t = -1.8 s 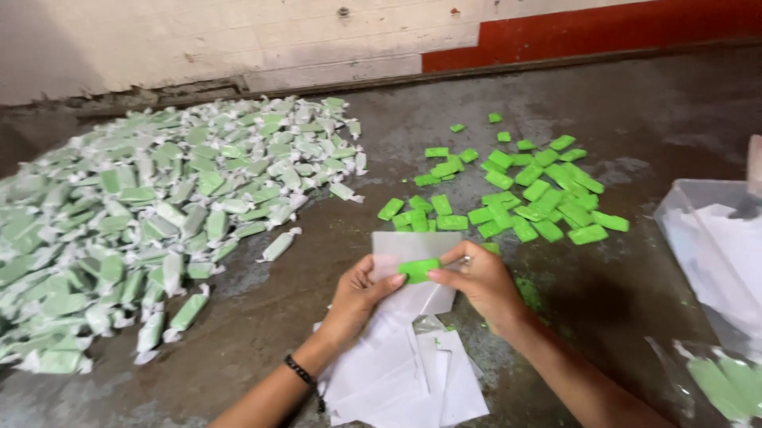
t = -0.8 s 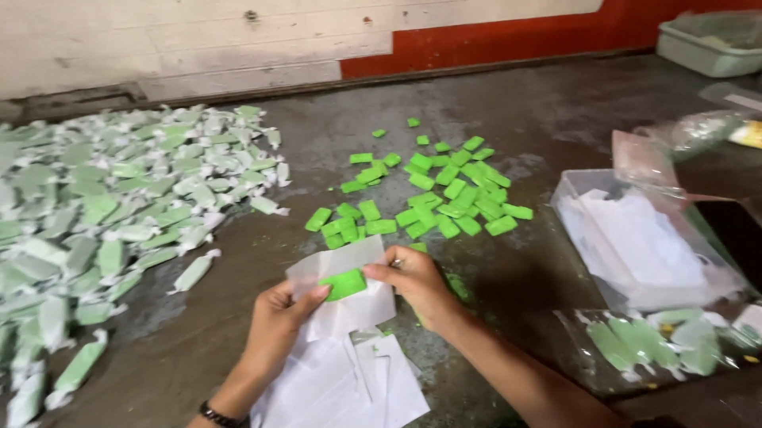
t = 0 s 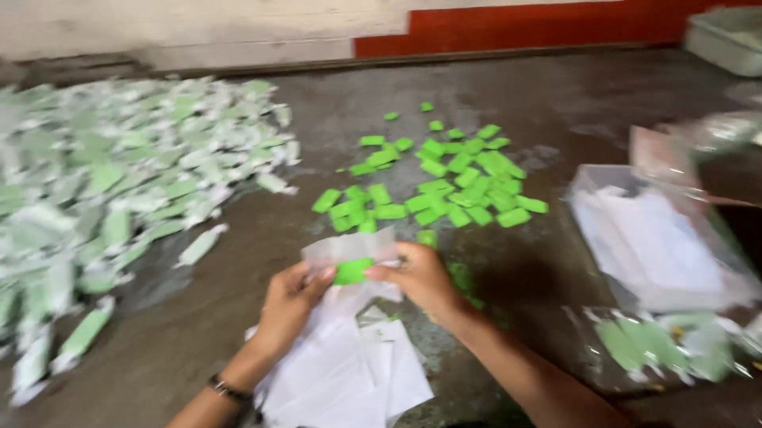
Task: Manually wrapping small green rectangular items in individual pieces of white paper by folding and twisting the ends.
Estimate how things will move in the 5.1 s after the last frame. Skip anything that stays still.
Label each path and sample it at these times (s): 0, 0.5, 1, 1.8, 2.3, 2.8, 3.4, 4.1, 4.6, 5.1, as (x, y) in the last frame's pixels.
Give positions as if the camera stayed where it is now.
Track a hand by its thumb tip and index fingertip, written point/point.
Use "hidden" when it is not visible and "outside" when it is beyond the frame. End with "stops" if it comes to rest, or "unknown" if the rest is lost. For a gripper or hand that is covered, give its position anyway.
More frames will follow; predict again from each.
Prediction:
green rectangular candy: (351, 271) (351, 270) (354, 268) (346, 282) (361, 284) (361, 273) (377, 286) hidden hidden hidden
white paper wrapper: (351, 271) (351, 273) (354, 271) (354, 273) (359, 282) (361, 273) (377, 286) hidden hidden hidden
white paper wrapper: hidden hidden hidden hidden hidden hidden hidden (334, 285) (335, 284) (320, 278)
left hand: (333, 271)/(336, 272) (333, 266)/(336, 262) (326, 265)/(331, 263) (347, 278)/(336, 275) (364, 301)/(358, 276) (347, 297)/(348, 261) (339, 305)/(350, 299) (288, 264)/(287, 265) (292, 262)/(293, 269) (274, 268)/(270, 269)
right hand: (368, 274)/(373, 259) (360, 277)/(374, 266) (370, 268)/(369, 265) (359, 282)/(360, 236) (373, 274)/(372, 268) (384, 264)/(384, 263) (394, 259)/(394, 255) (415, 259)/(419, 243) (411, 248)/(416, 242) (402, 249)/(407, 245)

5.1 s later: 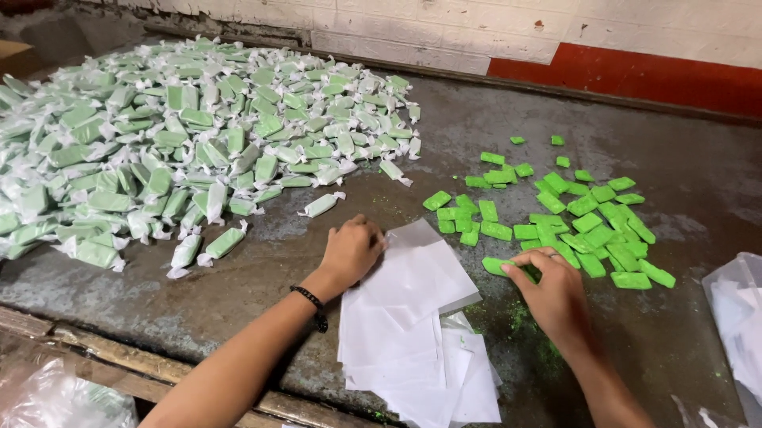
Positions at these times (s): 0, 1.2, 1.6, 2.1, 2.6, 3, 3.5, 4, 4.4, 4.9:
green rectangular candy: (499, 266) (461, 285) (460, 281) (460, 281) (475, 271) (460, 290) (464, 290) (472, 281) (479, 311) (251, 34)
white paper wrapper: (419, 269) (459, 279) (462, 276) (463, 280) (482, 265) (471, 278) (472, 288) (472, 281) (479, 311) (251, 34)
left hand: (383, 245)/(378, 245) (450, 282)/(451, 253) (447, 273)/(453, 268) (450, 277)/(458, 270) (445, 278)/(452, 227) (467, 290)/(458, 280) (467, 300)/(474, 281) (465, 293)/(469, 276) (476, 324)/(455, 318) (378, 253)/(359, 236)
right hand: (509, 269)/(515, 267) (481, 283)/(485, 276) (474, 292)/(473, 278) (477, 290)/(477, 288) (490, 275)/(488, 278) (473, 296)/(490, 249) (479, 295)/(475, 287) (496, 276)/(496, 278) (487, 293)/(502, 290) (524, 283)/(536, 270)

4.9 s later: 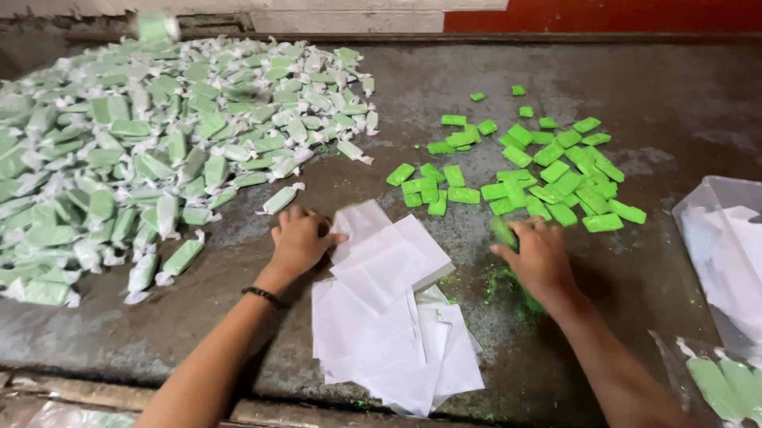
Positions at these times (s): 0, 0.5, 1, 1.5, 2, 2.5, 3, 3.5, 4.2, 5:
green rectangular candy: (504, 232) (430, 257) (446, 246) (419, 267) (424, 277) (426, 254) (428, 257) (426, 258) (434, 254) (451, 280)
white paper wrapper: (361, 226) (405, 258) (450, 227) (417, 254) (428, 266) (432, 261) (433, 262) (440, 256) (437, 255) (451, 281)
left hand: (346, 242)/(325, 227) (416, 249)/(405, 246) (382, 233)/(350, 217) (415, 257)/(384, 204) (422, 269)/(409, 222) (422, 264)/(419, 251) (416, 257)/(415, 248) (418, 262)/(413, 256) (421, 263)/(425, 250) (446, 302)/(431, 296)
right hand: (497, 245)/(507, 231) (445, 265)/(440, 247) (457, 251)/(456, 238) (434, 274)/(437, 250) (460, 247)/(471, 220) (438, 256)/(446, 265) (441, 263)/(443, 260) (446, 261)/(440, 251) (451, 255)/(452, 250) (462, 257)/(473, 250)

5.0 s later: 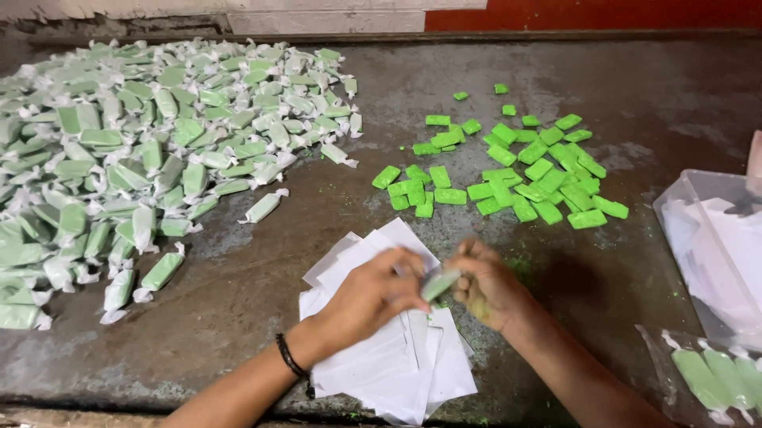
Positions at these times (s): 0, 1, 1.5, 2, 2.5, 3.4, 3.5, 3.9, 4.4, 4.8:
green rectangular candy: (424, 204) (473, 229) (410, 267) (412, 264) (413, 263) (408, 259) (414, 271) (418, 263) (425, 258) (436, 286)
white paper wrapper: hidden (348, 229) (393, 270) (408, 264) (411, 265) (412, 250) (413, 259) (418, 263) (425, 258) (436, 286)
left hand: (433, 308)/(418, 301) (330, 228)/(322, 221) (410, 261)/(400, 256) (405, 261)/(399, 259) (405, 270)/(407, 256) (410, 265)/(396, 259) (417, 269)/(402, 232) (412, 278)/(414, 258) (404, 259)/(402, 276) (433, 312)/(421, 302)
right hand: (449, 259)/(459, 251) (483, 222)/(476, 205) (421, 257)/(447, 213) (434, 259)/(430, 250) (441, 263)/(443, 270) (421, 278)/(432, 221) (421, 278)/(432, 221) (439, 263)/(439, 254) (454, 245)/(449, 243) (442, 265)/(444, 259)

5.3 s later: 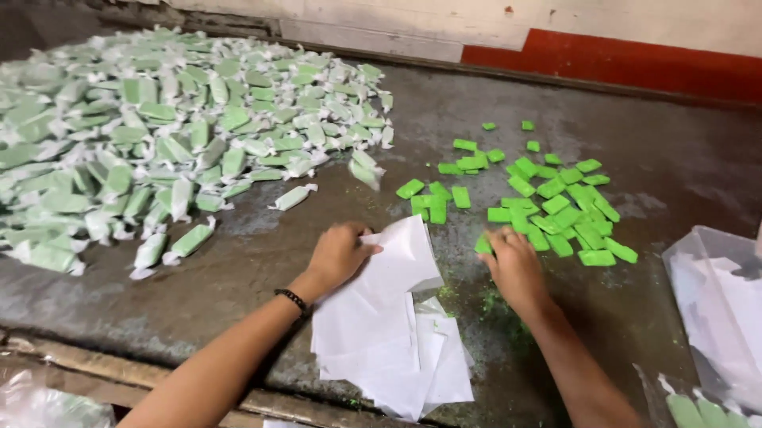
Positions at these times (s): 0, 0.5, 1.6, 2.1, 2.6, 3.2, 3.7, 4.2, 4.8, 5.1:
green rectangular candy: (485, 243) (456, 246) (452, 254) (441, 264) (449, 253) (432, 260) (442, 259) (441, 258) (444, 279) (431, 267)
white paper wrapper: (402, 252) (411, 257) (401, 244) (412, 259) (440, 261) (436, 264) (452, 262) (448, 251) (439, 279) (433, 270)
left hand: (378, 250)/(370, 240) (393, 241)/(387, 239) (382, 221)/(381, 226) (401, 240)/(381, 255) (413, 252)/(400, 200) (426, 253)/(425, 234) (432, 270)/(428, 253) (397, 226)/(386, 201) (430, 274)/(438, 272) (433, 280)/(432, 272)
right hand: (478, 256)/(483, 236) (480, 244)/(470, 240) (472, 250)/(468, 245) (465, 263)/(455, 249) (477, 251)/(468, 245) (449, 272)/(456, 239) (454, 268)/(449, 256) (453, 270)/(479, 214) (453, 271)/(447, 265) (444, 275)/(445, 266)

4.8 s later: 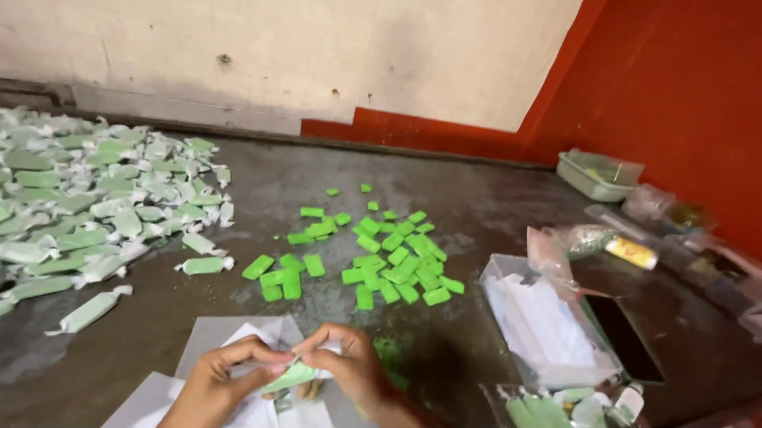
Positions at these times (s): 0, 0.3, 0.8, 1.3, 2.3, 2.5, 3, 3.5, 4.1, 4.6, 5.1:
green rectangular candy: (289, 376) (272, 367) (291, 352) (308, 377) hidden hidden hidden hidden hidden hidden hidden
white paper wrapper: (289, 372) (282, 364) (291, 352) (308, 377) hidden hidden hidden hidden hidden hidden hidden
green rectangular candy: (364, 297) (364, 297) (364, 297) (364, 297) (364, 297) (364, 297) (359, 291) (273, 356) (279, 360) (278, 357) (288, 373)
white paper wrapper: hidden hidden hidden hidden (285, 340) (248, 336) (257, 351) (274, 355) (281, 360) (281, 358) (290, 375)
left hand: (279, 369)/(287, 364) (281, 377)/(280, 366) (269, 379)/(279, 337) (294, 400)/(268, 407) (265, 366)/(266, 360) (232, 346)/(229, 331) (240, 336)/(250, 346) (262, 358)/(271, 352) (265, 369)/(270, 365) (267, 361)/(262, 369) (278, 376)/(279, 380)
right hand: (303, 358)/(295, 354) (294, 365)/(295, 354) (316, 341)/(317, 339) (320, 351)/(330, 343) (344, 309)/(350, 305) (359, 310)/(371, 298) (364, 307)/(364, 284) (310, 346)/(309, 310) (302, 363)/(301, 356) (333, 330)/(336, 331) (338, 317)/(329, 308)

